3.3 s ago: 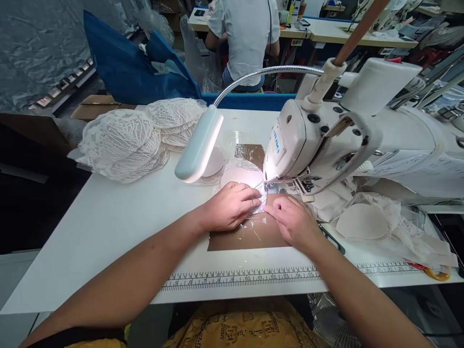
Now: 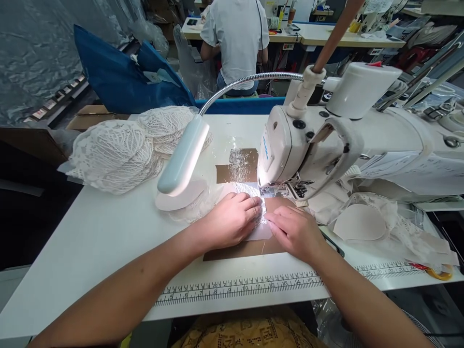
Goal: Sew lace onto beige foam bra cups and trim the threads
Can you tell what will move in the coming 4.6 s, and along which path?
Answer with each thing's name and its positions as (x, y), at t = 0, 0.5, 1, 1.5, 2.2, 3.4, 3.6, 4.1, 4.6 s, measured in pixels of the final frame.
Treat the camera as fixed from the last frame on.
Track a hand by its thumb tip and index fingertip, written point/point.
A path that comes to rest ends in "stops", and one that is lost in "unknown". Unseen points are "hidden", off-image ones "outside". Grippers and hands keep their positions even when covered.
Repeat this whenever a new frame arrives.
beige foam bra cup with white lace: (241, 201) (241, 197) (236, 185) (234, 184) (242, 242) (239, 267) (238, 263) (240, 264) (239, 270)
black thread snips: (332, 245) (332, 245) (332, 245) (332, 245) (312, 229) (271, 229) (268, 228) (258, 227) (259, 233)
left hand: (256, 221)/(262, 213) (251, 214)/(262, 204) (248, 203)/(259, 196) (247, 202)/(254, 189) (250, 288)/(265, 271) (249, 237)/(247, 240) (248, 231)/(246, 234) (252, 233)/(252, 236) (255, 239)/(247, 247)
right hand: (272, 220)/(266, 219) (269, 219)/(263, 215) (268, 210)/(262, 200) (267, 213)/(261, 202) (323, 244)/(311, 234) (259, 238)/(258, 231) (255, 234)/(261, 237) (261, 229)/(250, 220) (255, 234)/(250, 233)

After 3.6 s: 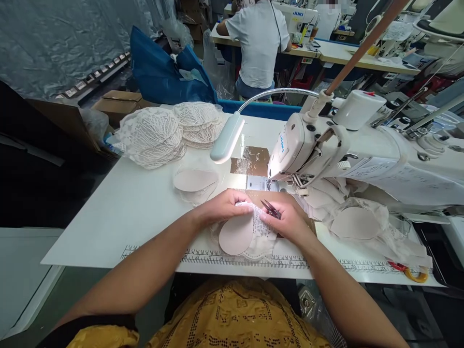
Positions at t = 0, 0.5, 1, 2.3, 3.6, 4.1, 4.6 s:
beige foam bra cup with white lace: (244, 235) (246, 234) (246, 238) (247, 236) (245, 245) (252, 240) (248, 246)
black thread snips: (272, 210) (264, 207) (265, 212) (266, 209) (259, 217) (274, 215) (272, 220)
left hand: (256, 209)/(253, 214) (258, 212)/(257, 217) (261, 216)/(252, 224) (257, 215)/(258, 217) (257, 225)/(256, 226) (228, 203)/(233, 200) (248, 218)/(242, 224)
right hand: (260, 214)/(265, 219) (266, 210)/(257, 205) (261, 214)/(256, 214) (268, 212)/(263, 209) (253, 221)/(251, 211) (264, 216)/(265, 220) (263, 223)/(264, 227)

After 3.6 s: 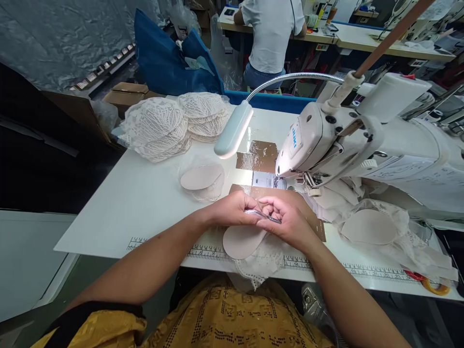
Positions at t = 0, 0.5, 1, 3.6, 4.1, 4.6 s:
beige foam bra cup with white lace: (250, 246) (257, 240) (253, 247) (279, 249) stops
beige foam bra cup with white lace: (201, 178) (201, 178) (201, 178) (235, 212) (233, 208) (234, 207)
black thread snips: (265, 216) (281, 214) (279, 218) (272, 187) (266, 194) (267, 194)
left hand: (262, 224)/(261, 225) (232, 200)/(238, 197) (254, 217)/(247, 222) unknown
right hand: (259, 219)/(257, 208) (270, 215)/(271, 219) (269, 223)/(270, 226) (265, 187)/(260, 198) (257, 204)/(252, 198) (258, 205)/(255, 201)

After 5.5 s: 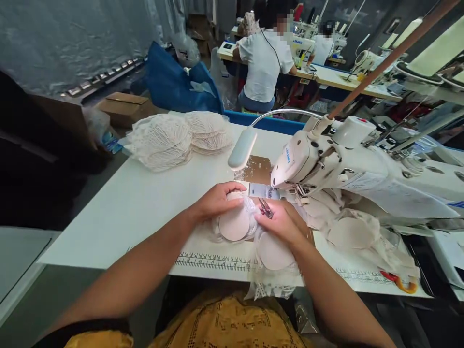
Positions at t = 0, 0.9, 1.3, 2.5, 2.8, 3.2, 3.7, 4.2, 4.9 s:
beige foam bra cup with white lace: (234, 221) (232, 231) (232, 232) (236, 229) (238, 229) (238, 231) (236, 230) (236, 230) (236, 238)
left hand: (246, 200)/(247, 191) (255, 213)/(250, 216) (254, 213)/(252, 216) (236, 214)/(241, 208) (243, 213)/(246, 208) (253, 213)/(254, 210) (255, 210)/(252, 214) (255, 211)/(251, 215) (257, 219)/(241, 222)
right hand: (258, 213)/(255, 214) (260, 210)/(254, 205) (260, 212)/(255, 206) (256, 217)/(260, 227) (256, 208)/(255, 207) (256, 209)/(255, 215) (269, 201)/(260, 199) (258, 214)/(254, 210) (253, 217)/(252, 214)

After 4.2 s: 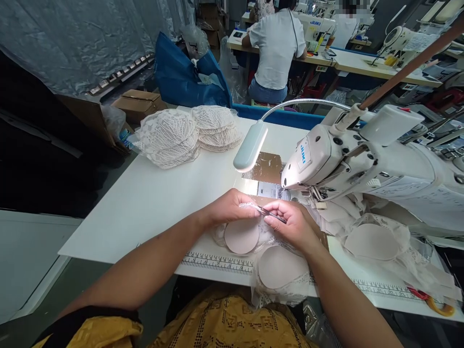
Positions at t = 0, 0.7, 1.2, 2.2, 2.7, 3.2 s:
beige foam bra cup with white lace: (241, 234) (241, 241) (240, 245) (239, 252) (234, 243) (241, 239)
black thread snips: (270, 213) (266, 216) (283, 217) (266, 217) (275, 211) (271, 215)
left hand: (262, 214)/(258, 217) (264, 223)/(247, 225) (260, 222)/(260, 223) (263, 225)/(248, 231) (260, 219)/(256, 222) (262, 214)/(260, 216)
right hand: (265, 217)/(262, 213) (260, 220)/(259, 217) (275, 221)/(275, 215) (263, 221)/(259, 219) (271, 215)/(269, 210) (265, 218)/(262, 213)

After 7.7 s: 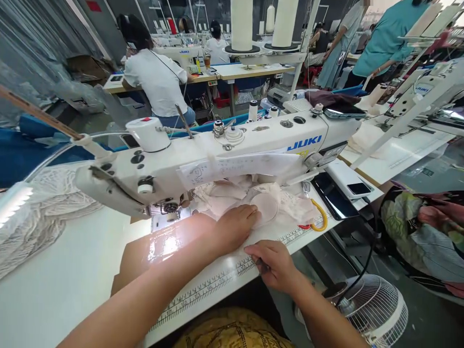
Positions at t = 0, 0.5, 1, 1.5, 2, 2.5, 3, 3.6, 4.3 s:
black thread snips: (258, 261) (248, 255) (239, 249) (231, 245) stops
beige foam bra cup with white lace: (262, 208) (222, 281) (107, 338) outside outside outside outside stops
beige foam bra cup with white lace: hidden (241, 293) outside outside outside (109, 328) (112, 334) outside (259, 306)
left hand: (247, 228)/(260, 220) (193, 287)/(199, 281) (113, 305)/(118, 301) outside/(53, 325) outside outside outside/(73, 341) (106, 345)/outside (135, 270)/(126, 249)

